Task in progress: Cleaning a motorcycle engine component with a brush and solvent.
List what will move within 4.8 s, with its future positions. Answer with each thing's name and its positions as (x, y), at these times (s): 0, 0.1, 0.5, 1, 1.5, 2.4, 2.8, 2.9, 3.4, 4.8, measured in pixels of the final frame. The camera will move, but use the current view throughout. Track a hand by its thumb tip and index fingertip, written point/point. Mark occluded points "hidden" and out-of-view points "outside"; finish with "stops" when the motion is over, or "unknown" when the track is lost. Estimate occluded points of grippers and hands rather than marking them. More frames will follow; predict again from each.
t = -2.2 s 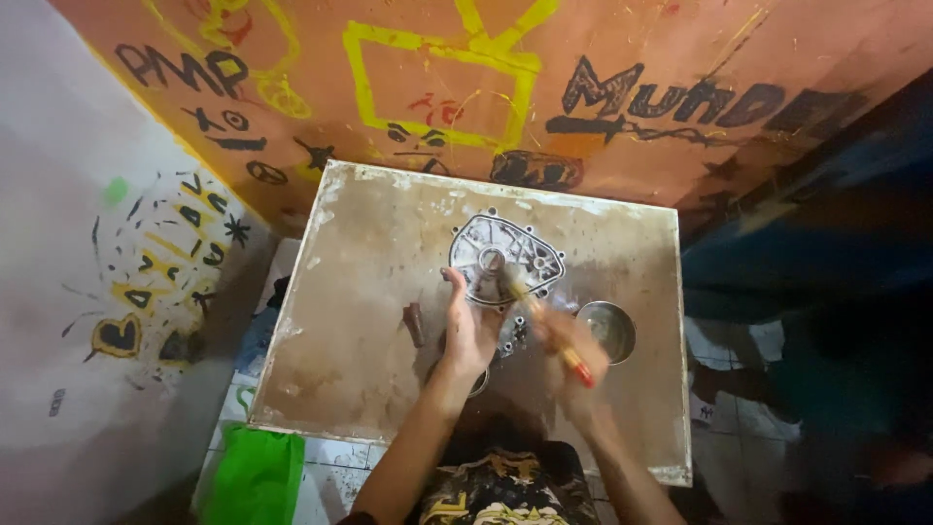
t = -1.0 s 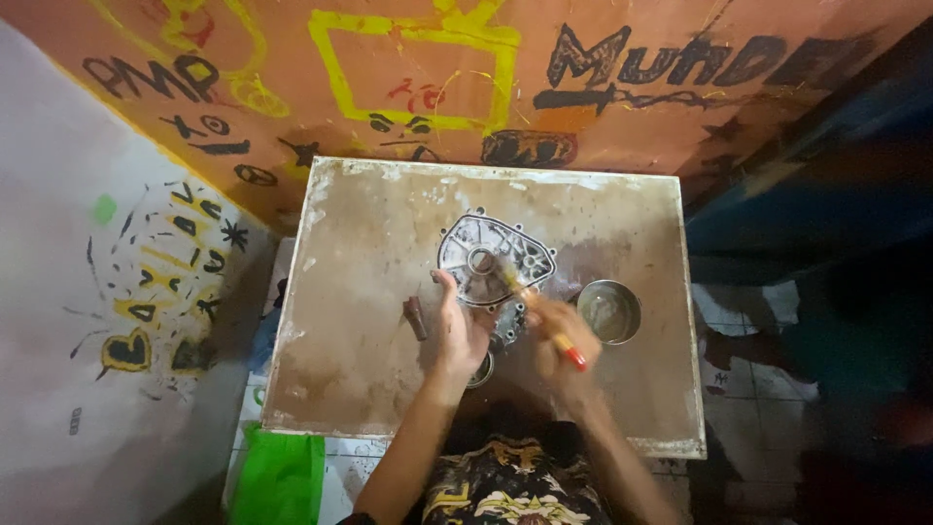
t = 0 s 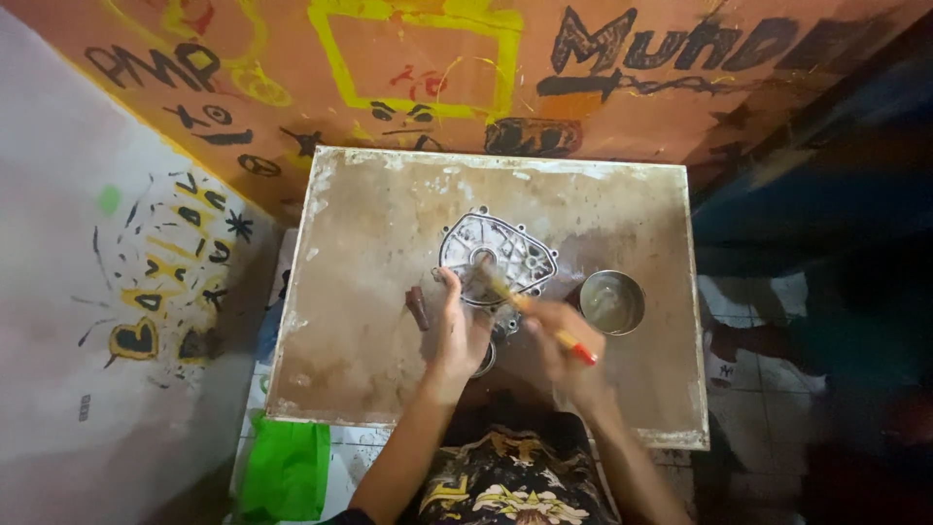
silver metal engine cover: (494, 260) (492, 258) (491, 260) (496, 260) (499, 260) (496, 253) (490, 253) (493, 254) (505, 261) (526, 280)
yellow paintbrush with red tip: (534, 314) (533, 312) (527, 322) (558, 299) (572, 284) (557, 312) (563, 319) (600, 306) (598, 285) (570, 269)
left hand: (443, 287)/(478, 278) (441, 279)/(477, 268) (438, 274)/(474, 261) (443, 276)/(482, 262) (444, 270)/(485, 255) (444, 266)/(484, 256) (439, 265)/(479, 248) (440, 267)/(480, 250) (457, 268)/(493, 255) (491, 284)/(506, 271)
right hand: (536, 318)/(534, 306) (545, 314)/(545, 305) (539, 324)/(535, 311) (555, 306)/(552, 289) (566, 299)/(563, 285) (558, 321)/(556, 310) (570, 322)/(569, 310) (590, 312)/(590, 298) (593, 288)/(592, 280) (561, 277)/(565, 269)

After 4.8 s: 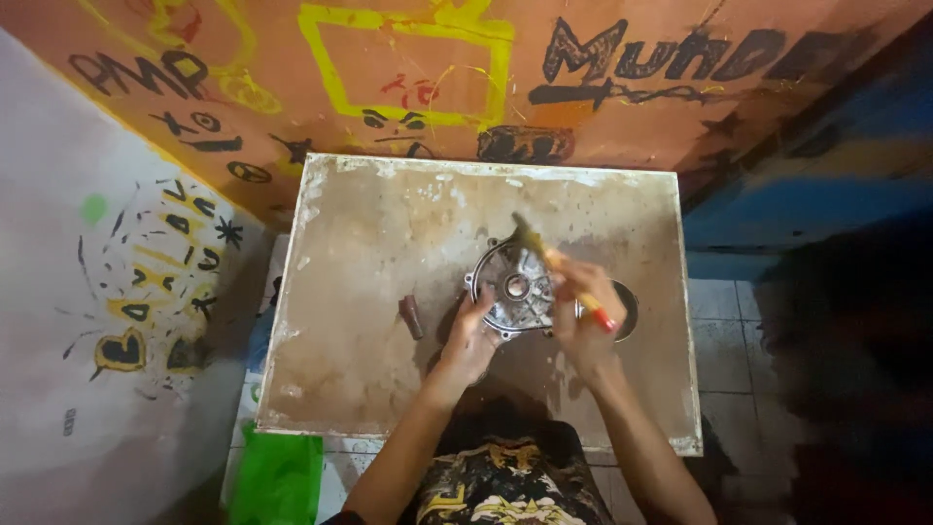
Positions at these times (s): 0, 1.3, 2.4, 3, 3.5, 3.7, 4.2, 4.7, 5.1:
silver metal engine cover: (519, 286) (515, 282) (520, 279) (523, 279) (521, 276) (520, 281) (527, 275) (518, 269) (511, 260)
yellow paintbrush with red tip: (563, 274) (560, 270) (554, 301) (536, 312) (535, 322) (565, 285) (542, 308) (537, 320) (535, 318)
left hand: (484, 290)/(499, 277) (494, 290)/(505, 272) (500, 291)/(503, 280) (493, 289)/(499, 275) (498, 288)/(499, 275) (501, 295)/(504, 278) (500, 287)/(505, 275) (485, 284)/(491, 277) (467, 273)/(488, 274)
right hand: (554, 282)/(558, 274) (555, 286)/(553, 275) (548, 302)/(545, 294) (531, 315)/(533, 309) (534, 320)/(534, 312) (560, 295)/(560, 292) (538, 313)/(540, 305) (539, 326)/(534, 318) (542, 318)/(538, 314)

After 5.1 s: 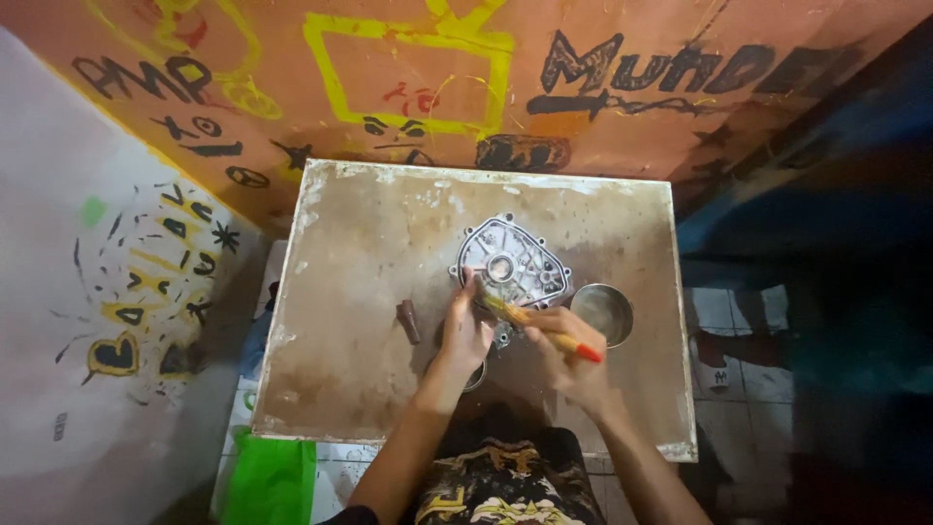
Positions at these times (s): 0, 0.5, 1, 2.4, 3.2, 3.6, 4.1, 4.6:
yellow paintbrush with red tip: (535, 324) (567, 307) (590, 289) (561, 312) (609, 316) (600, 292) (581, 303) (553, 327)
left hand: (467, 279)/(487, 280) (457, 268)/(480, 255) (454, 269)/(481, 251) (457, 279)/(490, 272) (457, 268)/(489, 247) (460, 269)/(489, 254) (467, 279)/(480, 263) (476, 278)/(491, 276)
right hand: (541, 324)/(537, 319) (563, 311)/(559, 305) (587, 295)/(583, 290) (557, 315)/(552, 312) (599, 322)/(597, 315) (592, 298)/(590, 292) (579, 312)/(578, 310) (553, 327)/(552, 323)

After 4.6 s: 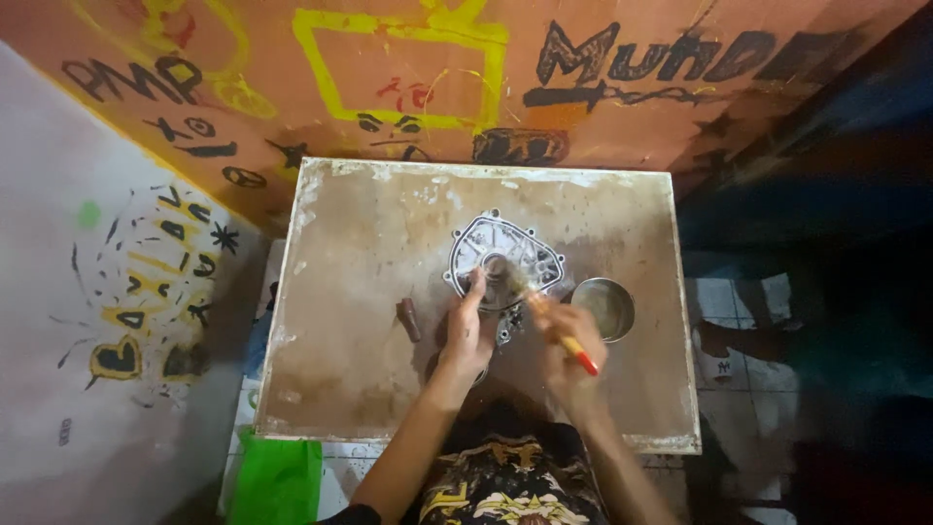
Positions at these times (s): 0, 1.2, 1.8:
yellow paintbrush with red tip: (550, 321) (587, 270) (524, 325)
left hand: (474, 274)/(489, 271) (498, 275)/(502, 265) (504, 293)/(500, 278)
right hand: (550, 321)/(549, 318) (584, 283)/(579, 273) (526, 326)/(522, 316)

